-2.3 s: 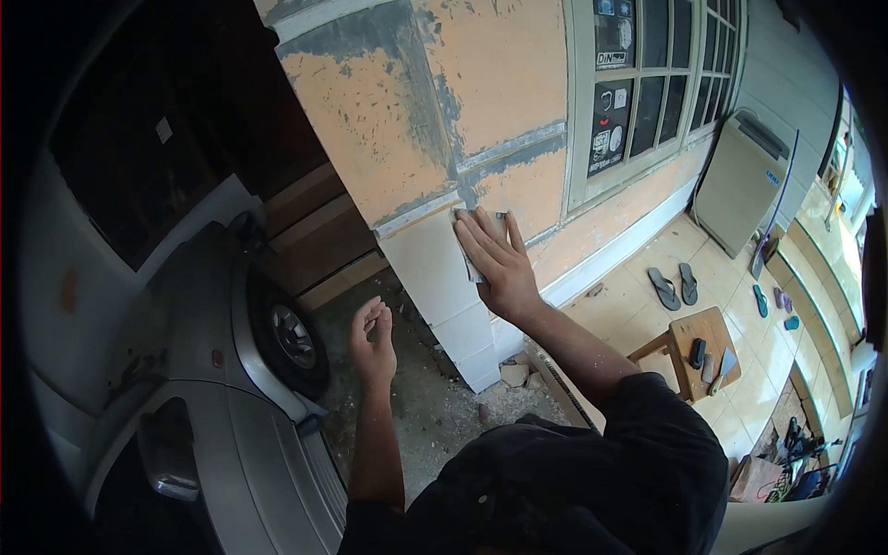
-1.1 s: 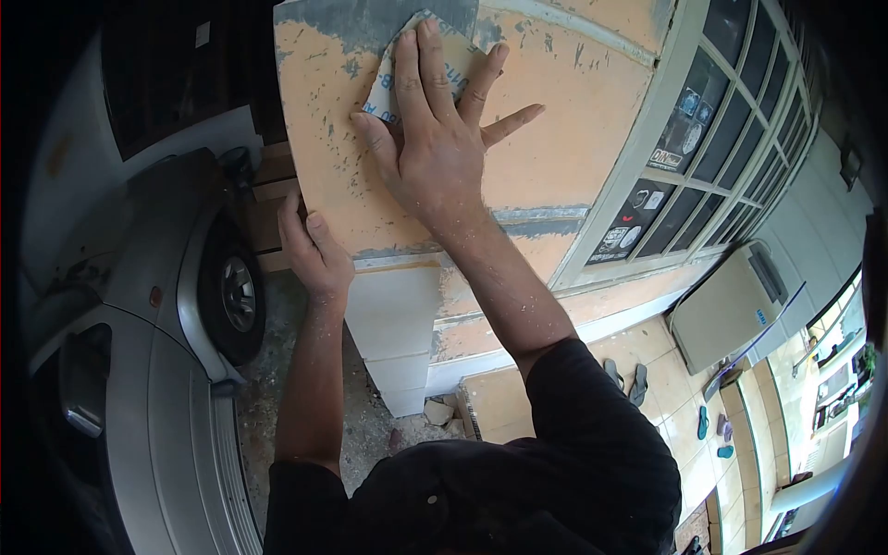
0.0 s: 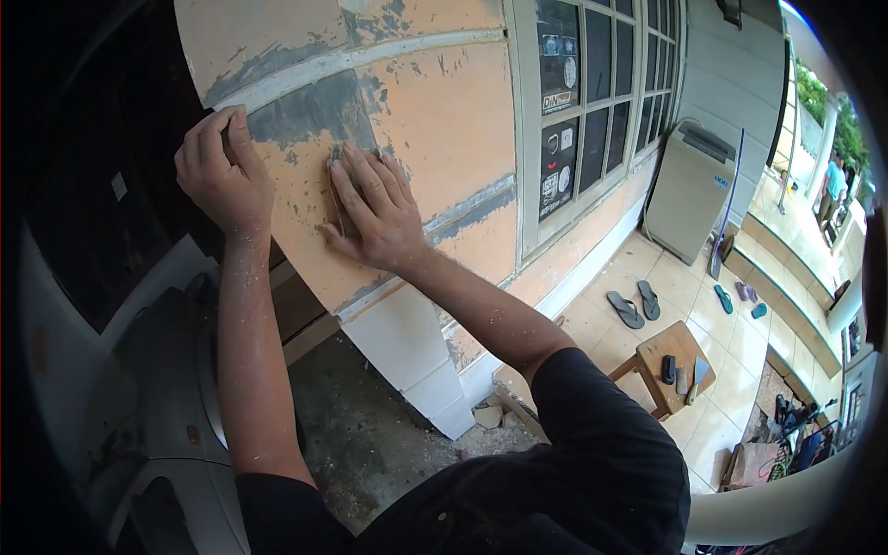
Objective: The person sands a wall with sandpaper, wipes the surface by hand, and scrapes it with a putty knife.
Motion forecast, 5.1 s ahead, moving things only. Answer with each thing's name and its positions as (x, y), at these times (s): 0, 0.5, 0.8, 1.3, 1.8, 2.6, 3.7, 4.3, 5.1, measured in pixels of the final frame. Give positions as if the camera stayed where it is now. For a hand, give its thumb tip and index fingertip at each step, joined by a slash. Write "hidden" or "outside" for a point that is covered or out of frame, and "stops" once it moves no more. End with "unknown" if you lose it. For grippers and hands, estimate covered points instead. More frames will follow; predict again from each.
sandpaper sheet: (355, 187) (357, 164) (382, 226) (381, 248) (354, 195) (367, 194) (360, 176) (354, 137) (411, 273)
left hand: (240, 115)/(236, 110) (248, 113)/(244, 108) (242, 114)/(240, 105) (262, 160)/(213, 143) (268, 197)/(213, 200) (277, 217)/(255, 203) (288, 214)/(254, 194) (295, 125)/(277, 86) (270, 115)/(248, 98)
right hand: (329, 224)/(337, 163) (321, 206)/(335, 146) (352, 255)/(355, 210) (370, 267)/(360, 232) (357, 233)/(335, 196) (359, 223)/(346, 188) (348, 207)/(335, 169) (328, 179)/(330, 135) (391, 286)/(389, 257)

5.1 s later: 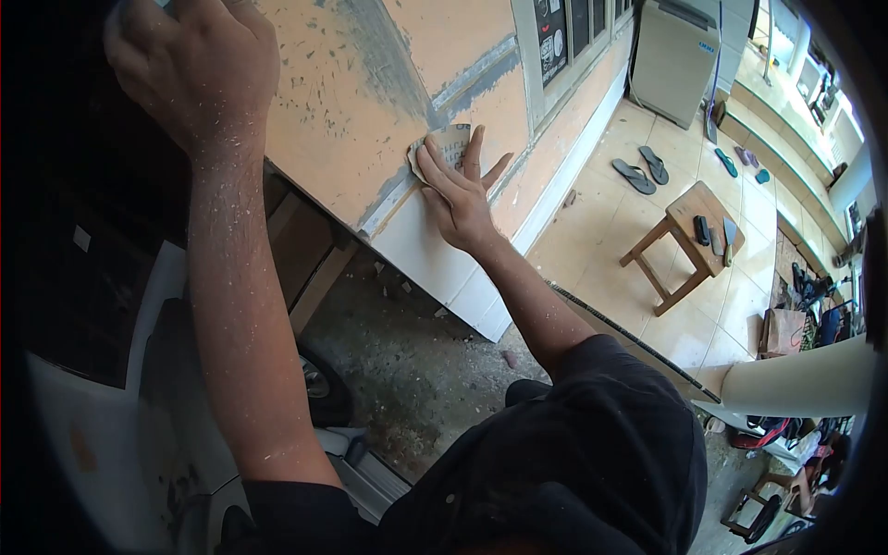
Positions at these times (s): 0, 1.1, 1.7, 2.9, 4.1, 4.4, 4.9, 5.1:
sandpaper sheet: (440, 151) (436, 108) (429, 186) (428, 97) (424, 131) (409, 80) (400, 88) (371, 36)
left hand: outside outside outside (341, 82)/(309, 26) (337, 93)/(302, 36) (331, 88)/(297, 35) (302, 70)/(246, 22) (301, 71)/(246, 25)
right hand: (417, 175)/(408, 138) (406, 148)/(408, 103) (409, 218)/(407, 178) (413, 138)/(397, 93) (414, 159)/(402, 113) (402, 124)/(381, 79) (395, 133)/(370, 90) (364, 93)/(336, 46)

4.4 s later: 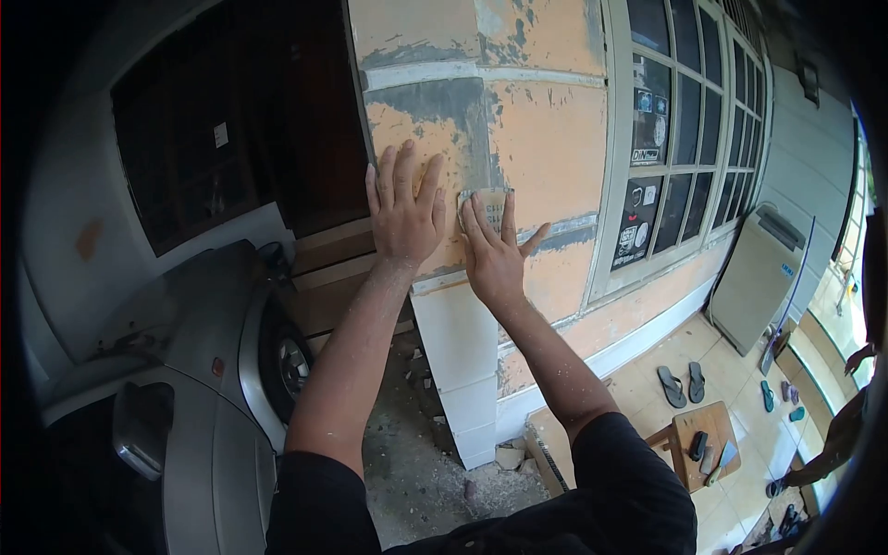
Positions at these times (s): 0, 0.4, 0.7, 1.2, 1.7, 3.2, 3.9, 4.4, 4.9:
sandpaper sheet: (484, 212) (480, 215) (476, 175) (499, 157) (482, 323) (656, 276) (718, 403) (711, 392) (663, 367)
putty knife: (724, 459) (724, 459) (724, 459) (724, 459) (724, 459) (724, 459) (724, 459) (724, 458) (729, 429)
left hand: (439, 193)/(435, 155) (430, 175)/(416, 132) (429, 175)/(415, 132) (432, 181)/(419, 138) (458, 207)/(448, 162) (655, 289)/(642, 288) (714, 406)/(706, 404) (707, 395)/(700, 392) (658, 373)/(648, 374)
right hand: (468, 237)/(469, 204) (464, 240)/(462, 207) (457, 207)/(455, 171) (471, 180)/(481, 144) (501, 328)/(491, 317) (673, 286)/(690, 261) (719, 455)/(738, 453) (718, 465)/(730, 464) (730, 440)/(734, 437)

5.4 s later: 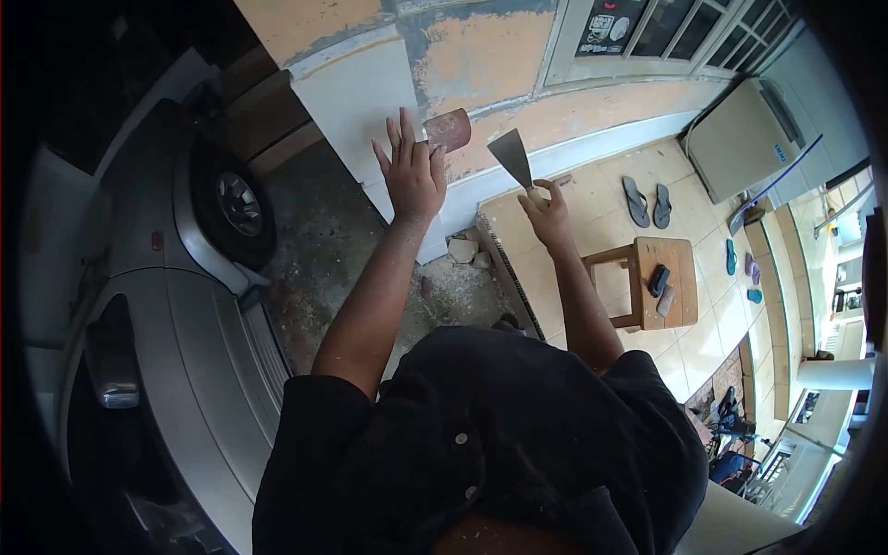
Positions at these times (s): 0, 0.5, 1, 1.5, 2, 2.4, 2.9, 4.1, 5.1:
sandpaper sheet: (445, 132) (273, 76) (267, 73) (267, 55) outside hidden hidden hidden hidden
putty knife: (516, 165) (396, 57) (375, 55) (374, 16) (577, 97) (667, 179) (672, 280) stops
left hand: (442, 149)/(429, 151) (271, 104)/(251, 81) (264, 99)/(246, 75) (267, 83)/(247, 62) outside unknown
right hand: (520, 198)/(535, 183) (403, 105)/(422, 85) (375, 91)/(391, 75) (378, 59)/(388, 48) (548, 144)/(561, 125) (668, 183)/(667, 180) (668, 297)/(670, 298) (613, 270)/(607, 279) (444, 36)/outside

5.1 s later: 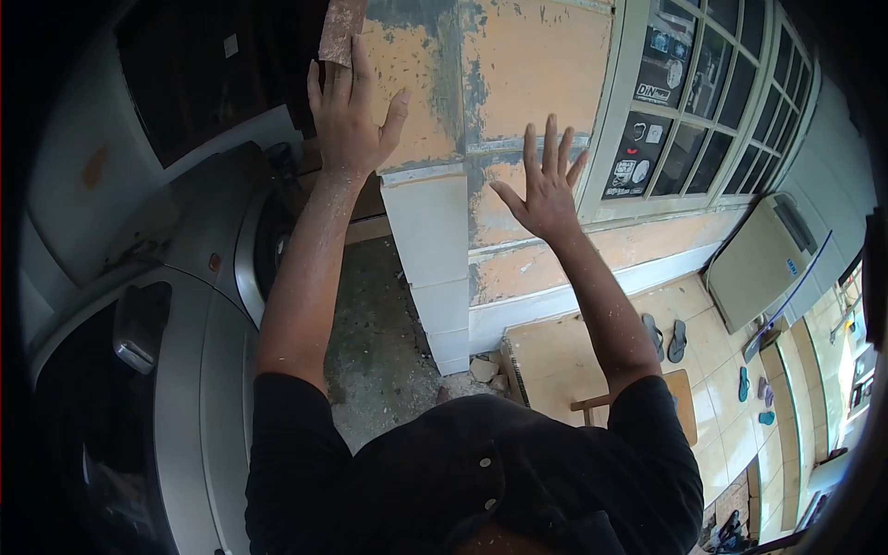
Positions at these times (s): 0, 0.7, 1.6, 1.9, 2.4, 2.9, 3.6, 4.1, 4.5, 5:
sandpaper sheet: (341, 29) (306, 44) (425, 74) (483, 128) (510, 146) (476, 169) (449, 86) (436, 101) (438, 77) (437, 77)
left hand: (412, 95)/(358, 38) (399, 156)/(319, 60) (432, 112)/(417, 63) (457, 116)/(429, 71) (490, 121)/(487, 116) (438, 96)/(435, 106) (408, 5)/outside (410, 9)/outside stops
right hand: (495, 183)/(529, 127) (369, 116)/(395, 42) (451, 96)/(489, 30) (486, 103)/(482, 73) (505, 130)/(494, 127) (471, 143)/(455, 141) (442, 105)/(431, 83) (420, 108)/(419, 89) (430, 86)/(428, 66) (428, 93)/(418, 65)

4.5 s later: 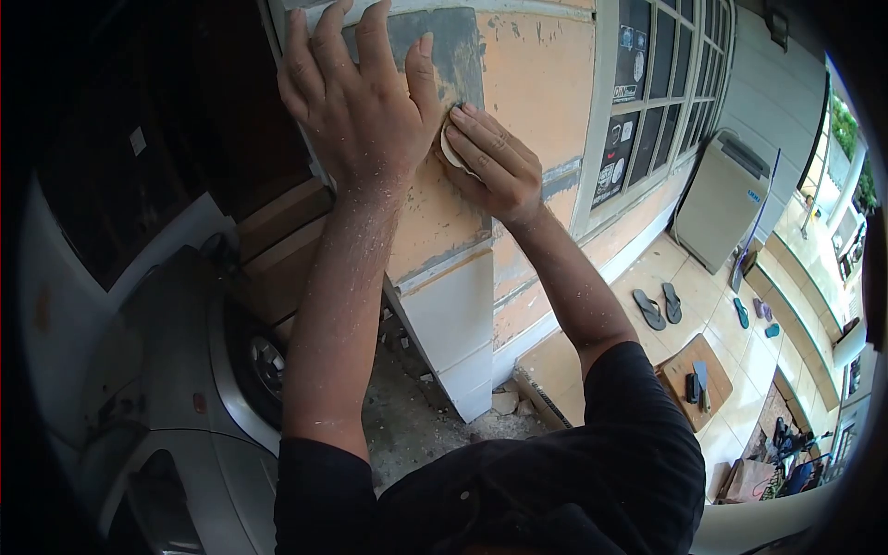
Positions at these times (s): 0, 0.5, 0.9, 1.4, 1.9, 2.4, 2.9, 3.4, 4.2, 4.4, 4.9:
sandpaper sheet: (462, 142) (466, 144) (464, 179) (451, 127) (463, 104) (474, 130) (456, 167) (468, 195) (473, 198) (469, 234) (472, 196)
left hand: (431, 38)/(391, 1) (418, 41)/(384, 8) (414, 41)/(398, 15) (378, 57)/(381, 23) (384, 64)/(380, 27) (435, 90)/(374, 19) (463, 108)/(368, 15) (451, 97)/(374, 18) (405, 82)/(371, 22) (410, 91)/(376, 28) (397, 78)/(369, 22)
right hand: (449, 155)/(448, 127) (453, 167)/(436, 128) (478, 187)/(445, 173) (450, 163)/(428, 121) (462, 128)/(442, 83) (462, 155)/(450, 107) (458, 179)/(435, 145) (470, 224)/(445, 190) (471, 225)/(449, 191) (468, 251)/(447, 222) (466, 218)/(441, 186)

